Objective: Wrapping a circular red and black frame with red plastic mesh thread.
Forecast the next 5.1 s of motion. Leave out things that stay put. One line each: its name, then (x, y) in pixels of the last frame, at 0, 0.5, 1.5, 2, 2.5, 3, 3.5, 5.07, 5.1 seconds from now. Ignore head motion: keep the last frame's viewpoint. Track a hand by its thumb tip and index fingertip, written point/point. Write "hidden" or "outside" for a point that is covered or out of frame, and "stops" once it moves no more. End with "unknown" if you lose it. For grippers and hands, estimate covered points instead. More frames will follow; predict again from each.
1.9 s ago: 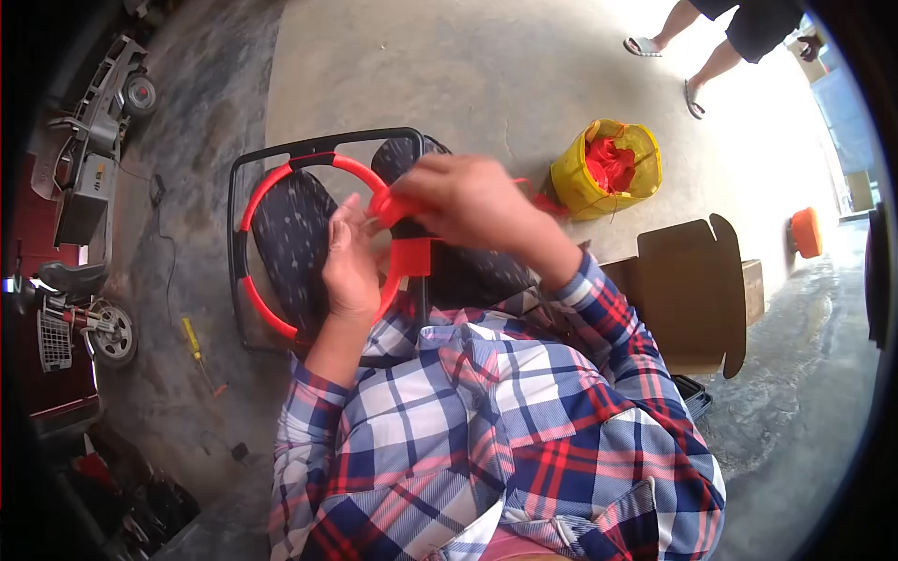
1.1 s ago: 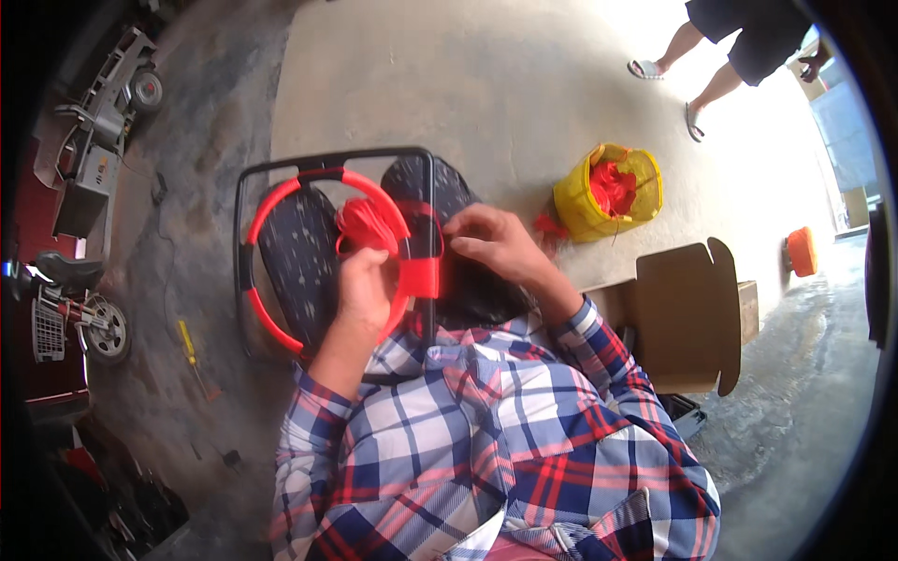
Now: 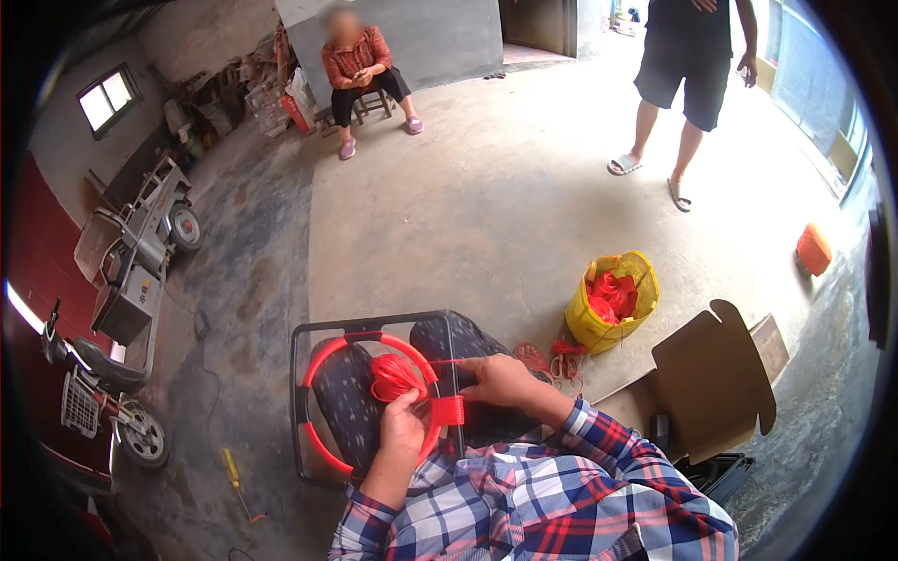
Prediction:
bundle of red plastic thread: (396, 377) (404, 381) (505, 356) (536, 352) (513, 383) (689, 287) (490, 424) (495, 418) (495, 418)
left hand: (413, 390)/(418, 383) (421, 392)/(429, 378) (429, 391)/(439, 374) (433, 395)/(443, 380) (439, 400)/(441, 391) (427, 388)/(440, 386) (398, 381)/(441, 377) (418, 377)/(441, 378) (419, 377)/(442, 379)
right hand: (463, 394)/(459, 367) (459, 401)/(456, 370) (539, 325)/(514, 323) (538, 343)/(517, 315) (492, 386)/(492, 369) (698, 261)/(692, 266) (498, 436)/(490, 418) (451, 413)/(452, 375) (451, 413)/(452, 375)

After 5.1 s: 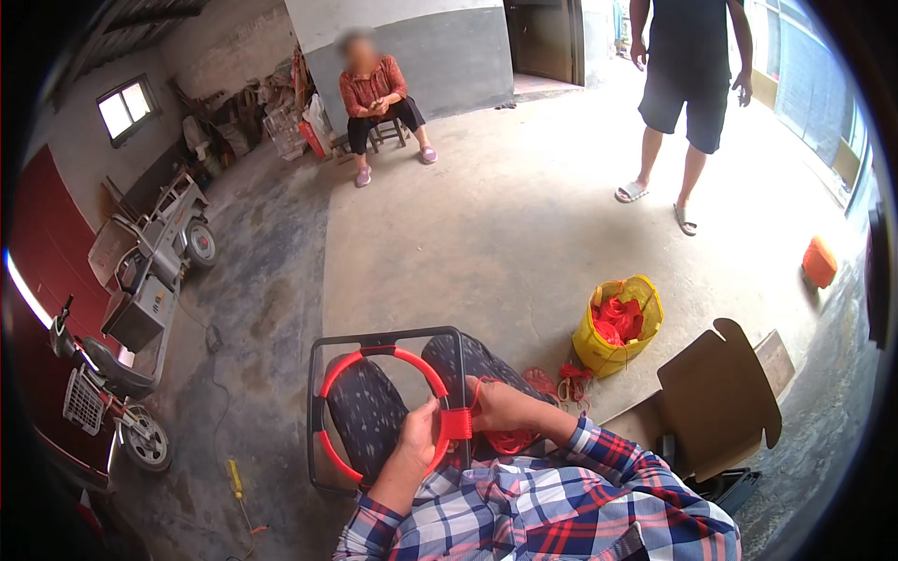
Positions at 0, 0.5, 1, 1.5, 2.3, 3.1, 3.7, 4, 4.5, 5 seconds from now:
bundle of red plastic thread: (502, 435) (502, 436) (503, 436) (503, 437) (503, 438) (504, 438) (498, 436) (448, 397) (436, 401) (451, 388)
left hand: (429, 395)/(451, 397) (437, 406)/(451, 397) (437, 407)/(450, 397) (438, 407)/(450, 396) (437, 406)/(449, 397) (437, 405)/(449, 397) (433, 405)/(442, 400) (406, 399)/(415, 399) (402, 401)/(409, 400) (426, 417)/(415, 404)
right hand: (460, 428)/(462, 393) (460, 428)/(464, 397) (459, 427)/(462, 397) (461, 429)/(459, 396) (462, 430)/(462, 396) (461, 428)/(463, 397) (471, 424)/(468, 389) (471, 396)/(467, 350) (460, 407)/(436, 365) (449, 397)/(442, 388)

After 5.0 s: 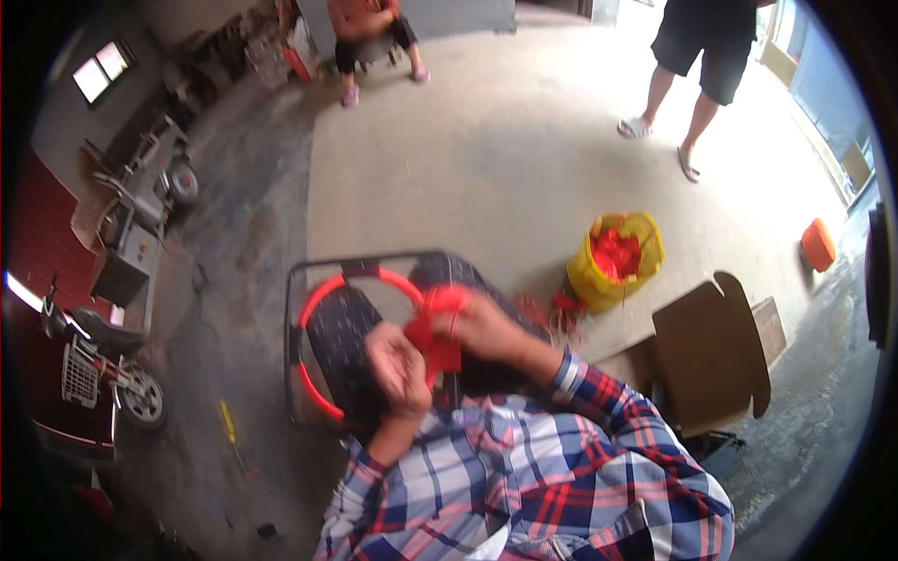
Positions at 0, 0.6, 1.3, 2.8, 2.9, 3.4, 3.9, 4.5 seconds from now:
bundle of red plastic thread: (439, 316) (565, 307) (521, 327) (418, 303) (395, 318) (447, 315) (593, 291) (523, 325)
left hand: (412, 348)/(401, 333) (410, 324)/(430, 314) (420, 340)/(446, 320) (417, 346)/(415, 316) (424, 351)/(423, 320) (429, 345)/(443, 329) (429, 340)/(436, 324) (436, 344)/(438, 335)
right hand: (437, 326)/(430, 315) (561, 303)/(552, 303) (499, 332)/(502, 331) (456, 309)/(454, 286) (471, 326)/(469, 300) (487, 322)/(483, 311) (598, 266)/(582, 263) (515, 318)/(504, 294)

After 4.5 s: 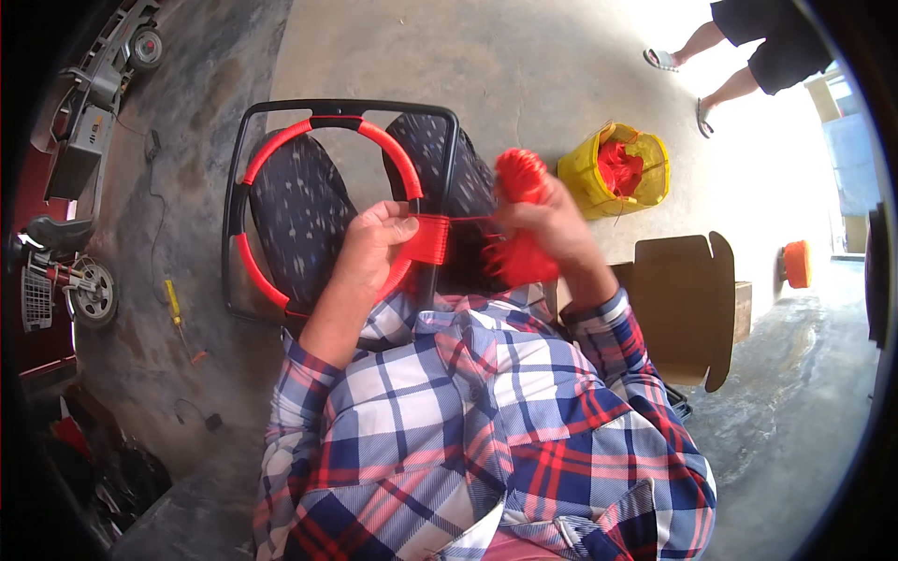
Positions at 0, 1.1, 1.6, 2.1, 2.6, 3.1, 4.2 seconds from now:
bundle of red plastic thread: (523, 217) (454, 240) (441, 193) (489, 220) (602, 218) (535, 239) (493, 230)
left hand: (409, 219)/(413, 209) (389, 208)/(398, 193) (380, 217)/(362, 179) (397, 194)/(416, 195) (400, 212)/(442, 194) (377, 217)/(416, 192) (390, 213)/(420, 197)
right hand: (515, 207)/(507, 175) (471, 197)/(487, 131) (462, 200)/(472, 182) (517, 224)/(528, 214) (625, 177)/(617, 176) (514, 242)/(519, 234) (454, 212)/(464, 219)

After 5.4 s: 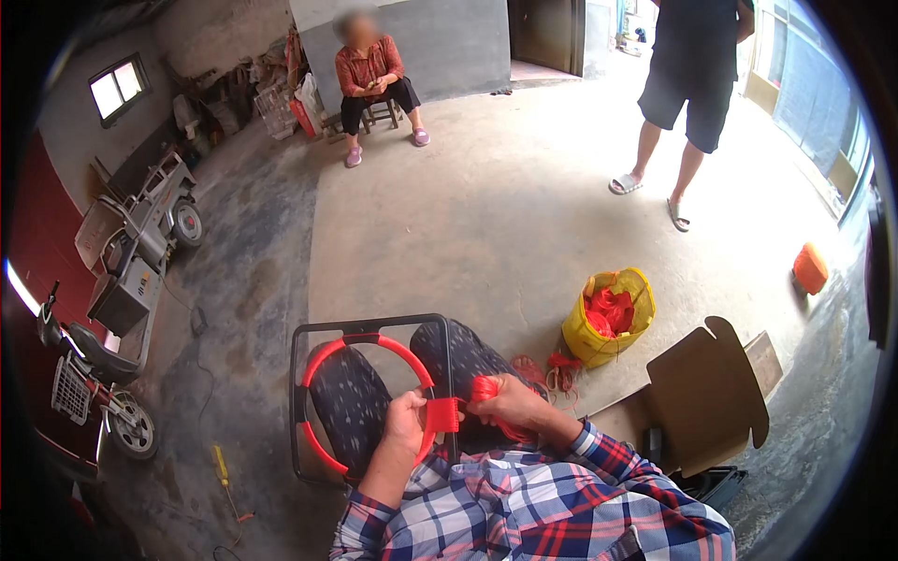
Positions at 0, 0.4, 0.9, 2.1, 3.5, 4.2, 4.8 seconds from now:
bundle of red plastic thread: (494, 401) (508, 392) (645, 374) (404, 381) (606, 382) (519, 386) (702, 302)
right hand: (469, 408)/(476, 410) (488, 391)/(489, 385) (647, 382)/(667, 287) (474, 391)/(471, 384) (631, 338)/(614, 334) (495, 391)/(493, 380) (705, 274)/(701, 283)

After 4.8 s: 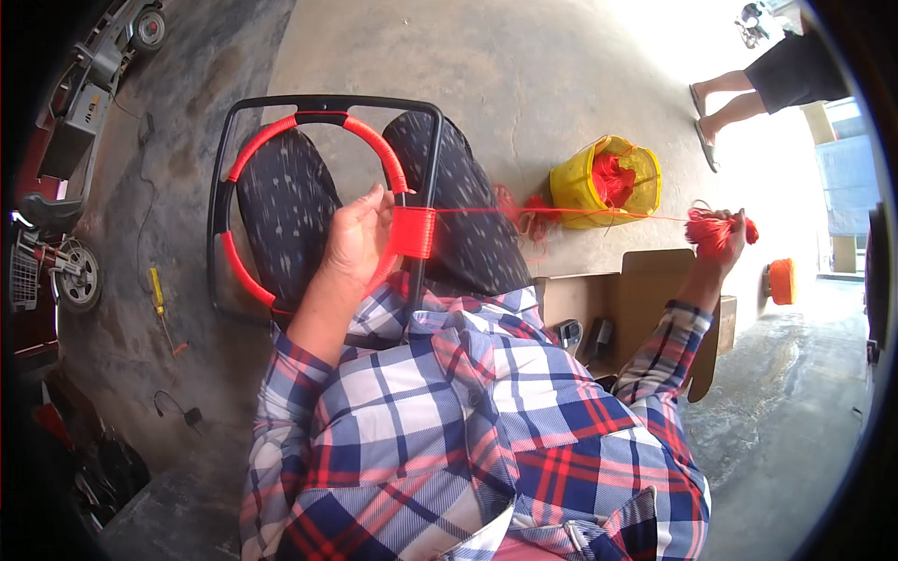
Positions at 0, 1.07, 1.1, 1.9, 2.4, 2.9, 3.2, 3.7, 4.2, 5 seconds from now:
bundle of red plastic thread: (717, 230) (421, 196) (427, 180) (544, 217) (538, 239) (522, 245) (513, 250) (551, 214) (485, 232) (756, 285)
left hand: (374, 187)/(396, 196) (380, 220)/(371, 184) (373, 216)/(366, 182) (385, 211)/(420, 184) (388, 212)/(421, 201) (380, 205)/(418, 204) (377, 207)/(409, 192) (391, 194)/(406, 199) (396, 193)/(406, 196) (399, 192)/(409, 195)
right hand: (732, 207)/(725, 212) (401, 216)/(400, 178) (420, 203)/(419, 174) (538, 193)/(528, 180) (522, 212)/(519, 207) (506, 218)/(511, 215) (492, 222)/(498, 224) (544, 186)/(537, 187) (457, 229)/(459, 222) (783, 319)/(801, 191)

